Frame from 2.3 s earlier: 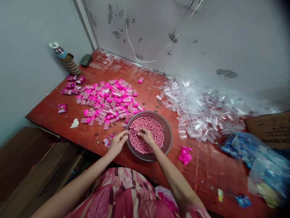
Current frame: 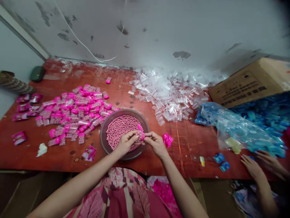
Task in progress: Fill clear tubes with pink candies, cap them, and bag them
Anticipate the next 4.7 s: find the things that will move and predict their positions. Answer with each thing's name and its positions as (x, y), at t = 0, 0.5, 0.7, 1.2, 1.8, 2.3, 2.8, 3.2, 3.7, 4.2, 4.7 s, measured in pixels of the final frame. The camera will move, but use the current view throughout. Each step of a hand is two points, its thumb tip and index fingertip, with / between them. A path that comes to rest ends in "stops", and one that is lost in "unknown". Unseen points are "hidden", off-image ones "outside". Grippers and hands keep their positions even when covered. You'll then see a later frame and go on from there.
clear plastic candy tube: (138, 136) (128, 142) (125, 143) (122, 145) (127, 140) (127, 132) hidden hidden hidden hidden hidden
bright pink plastic cap: (141, 133) (130, 138) (127, 140) (125, 142) (128, 133) (128, 125) hidden hidden hidden hidden hidden
clear plastic candy tube: hidden hidden hidden hidden hidden (158, 119) (161, 119) (159, 122) (120, 138) (110, 140) (122, 139)
left hand: (138, 136)/(140, 132) (127, 144)/(132, 139) (125, 145)/(130, 141) (124, 147)/(128, 148) (125, 139)/(128, 136) (124, 130)/(125, 127) (116, 123)/(116, 120) (116, 127)/(117, 125) (97, 141)/(100, 138) (111, 141)/(114, 135) (124, 138)/(128, 135)
right hand: (143, 139)/(143, 136) (135, 146)/(132, 137) (132, 147)/(128, 140) (129, 149)/(125, 140) (126, 145)/(131, 129) (127, 140)/(133, 123) (162, 123)/(164, 119) (159, 124)/(160, 120) (124, 139)/(122, 140) (115, 143)/(116, 139) (131, 139)/(125, 136)

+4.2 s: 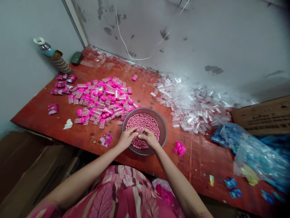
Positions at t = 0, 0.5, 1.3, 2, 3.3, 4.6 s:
clear plastic candy tube: (140, 131) (155, 133) (167, 134) (168, 136) (165, 139) (162, 141)
bright pink plastic cap: hidden hidden hidden (176, 144) (166, 140) (162, 140)
left hand: (137, 133)/(139, 128) (150, 134)/(152, 131) (158, 136)/(157, 133) (161, 137)/(162, 134) (161, 139)/(161, 136) (160, 141)/(163, 140)
right hand: (139, 135)/(138, 132) (158, 136)/(153, 131) (184, 146)/(182, 147) (177, 143)/(177, 143) (171, 141)/(170, 138) (164, 145)/(160, 135)

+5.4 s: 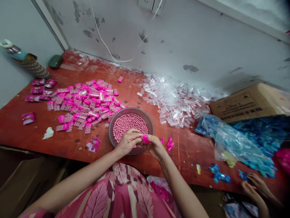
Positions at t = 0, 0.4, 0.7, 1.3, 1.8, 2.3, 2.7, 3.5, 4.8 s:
clear plastic candy tube: (141, 140) (136, 132) hidden hidden hidden hidden hidden hidden hidden
bright pink plastic cap: (145, 139) (140, 130) hidden hidden hidden hidden hidden hidden hidden
clear plastic candy tube: hidden hidden (164, 121) (162, 123) (125, 129) (127, 130) (133, 130) (127, 136) (140, 137)
bright pink plastic cap: hidden hidden hidden hidden hidden hidden hidden (161, 142) (143, 136)
left hand: (141, 139)/(145, 136) (135, 130)/(137, 127) (109, 107)/(105, 99) (123, 120)/(123, 117) (107, 129)/(108, 125) (119, 132)/(121, 127) (129, 133)/(132, 129) (133, 137)/(133, 133) (140, 137)/(143, 135)
right hand: (147, 137)/(142, 137) (146, 127)/(138, 128) (164, 121)/(162, 119) (161, 122)/(162, 121) (125, 130)/(123, 130) (123, 133)/(125, 130) (135, 133)/(131, 129) (164, 138)/(164, 138) (145, 140)/(144, 134)

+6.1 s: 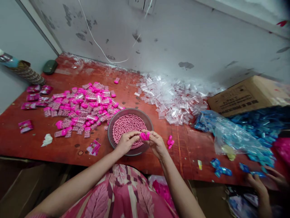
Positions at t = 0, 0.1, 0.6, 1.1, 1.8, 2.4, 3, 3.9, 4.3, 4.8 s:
clear plastic candy tube: (140, 137) (141, 139) (135, 139) (119, 136) (96, 131) stops
bright pink plastic cap: (145, 136) (145, 137) (139, 136) (124, 133) (101, 129) stops
clear plastic candy tube: hidden hidden hidden hidden (162, 115) (139, 127) (119, 135) (130, 133) (133, 133) (140, 135)
left hand: (139, 136)/(142, 134) (140, 137)/(143, 135) (136, 135)/(139, 132) (117, 119)/(115, 113) (139, 128)/(140, 127) (126, 129)/(128, 126) (114, 138)/(115, 131) (126, 134)/(126, 131) (131, 133)/(132, 130) (140, 135)/(140, 134)
right hand: (150, 135)/(147, 134) (147, 136)/(143, 132) (142, 133)/(138, 134) (168, 130)/(166, 131) (161, 115)/(164, 117) (140, 129)/(138, 128) (120, 136)/(120, 135) (133, 135)/(132, 133) (171, 139)/(170, 139) (169, 138)/(169, 139)

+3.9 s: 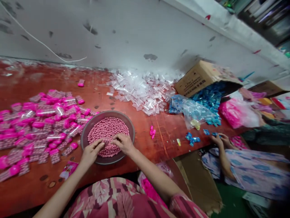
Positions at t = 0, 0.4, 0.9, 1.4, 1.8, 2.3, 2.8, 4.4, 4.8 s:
clear plastic candy tube: (108, 141) (111, 140) (120, 139) (121, 140) (119, 145) (115, 146) (117, 145) hidden hidden
bright pink plastic cap: hidden (152, 128) (150, 128) (126, 141) (129, 134) (119, 142) (119, 141) hidden hidden
left hand: (103, 144)/(104, 139) (109, 140)/(110, 136) (119, 140)/(119, 137) (121, 140)/(123, 136) (118, 146)/(121, 142) (115, 148)/(119, 144) (118, 147)/(122, 145) unknown
right hand: (111, 142)/(111, 140) (152, 131)/(151, 131) (150, 131)/(151, 131) (127, 139)/(122, 138) (129, 143)/(128, 137) (120, 149)/(120, 146) (121, 148)/(121, 144) (148, 123)/(148, 121) (151, 114)/(150, 109)

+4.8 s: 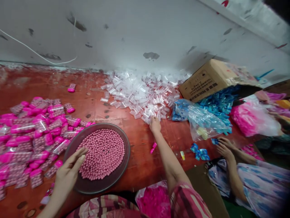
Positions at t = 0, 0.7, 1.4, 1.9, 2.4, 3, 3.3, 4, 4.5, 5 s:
clear plastic candy tube: (153, 117) (110, 155) (99, 167) (89, 176) (95, 180) (99, 173) (100, 169) (106, 157) (112, 160) (116, 168)
bright pink plastic cap: (154, 148) (154, 148) (154, 148) (154, 148) (154, 148) (154, 148) (154, 148) (154, 148) (153, 148) (124, 167)
left hand: (85, 156)/(85, 147) (103, 162)/(105, 152) (62, 191)/(69, 179) (82, 181)/(90, 169) (92, 183)/(99, 172) (97, 179)/(102, 165) (99, 173)/(103, 161) (104, 162)/(107, 151) (111, 162)/(113, 154) (117, 170)/(121, 162)
right hand: (151, 123)/(150, 117) (105, 165)/(108, 152) unknown

